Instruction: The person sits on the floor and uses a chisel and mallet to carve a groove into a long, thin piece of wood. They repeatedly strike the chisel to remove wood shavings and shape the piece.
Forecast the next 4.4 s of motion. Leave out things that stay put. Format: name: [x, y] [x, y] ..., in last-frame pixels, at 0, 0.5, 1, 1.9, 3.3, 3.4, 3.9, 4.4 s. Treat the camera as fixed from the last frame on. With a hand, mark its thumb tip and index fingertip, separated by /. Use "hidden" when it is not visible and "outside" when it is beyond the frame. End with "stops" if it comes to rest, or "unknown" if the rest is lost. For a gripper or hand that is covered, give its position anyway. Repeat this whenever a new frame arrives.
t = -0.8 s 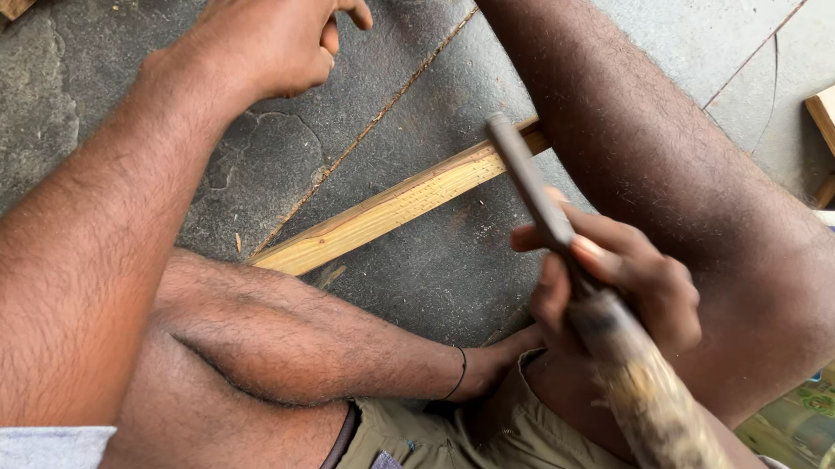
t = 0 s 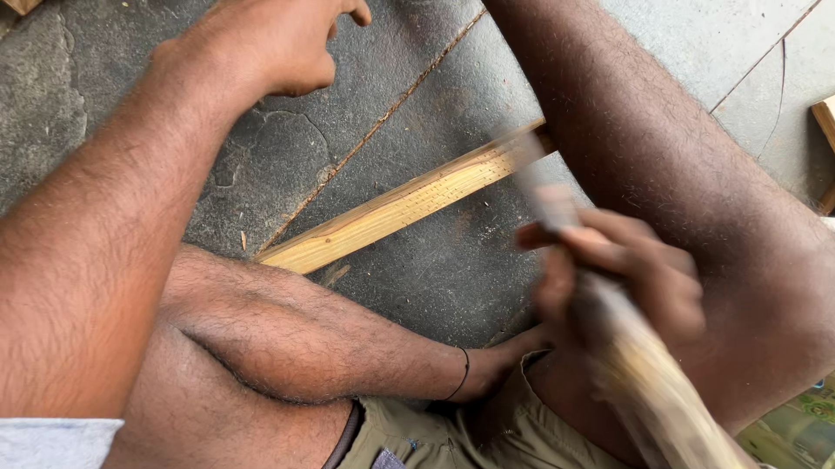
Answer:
wooden-handled chisel: [607, 313] [570, 310] [612, 302] [618, 306] [605, 335] [568, 319] [592, 315] [595, 312]
left hand: [306, 68]/[361, 12] [340, 91]/[361, 31] [345, 93]/[360, 30] [434, 177]/[439, 164] [353, 130]/[361, 76] stops
right hand: [536, 247]/[562, 244] [499, 227]/[518, 225] [544, 217]/[572, 213] [529, 228]/[563, 225] [533, 247]/[554, 245] [496, 238]/[515, 236] [522, 231]/[541, 225] [536, 238]/[560, 242]

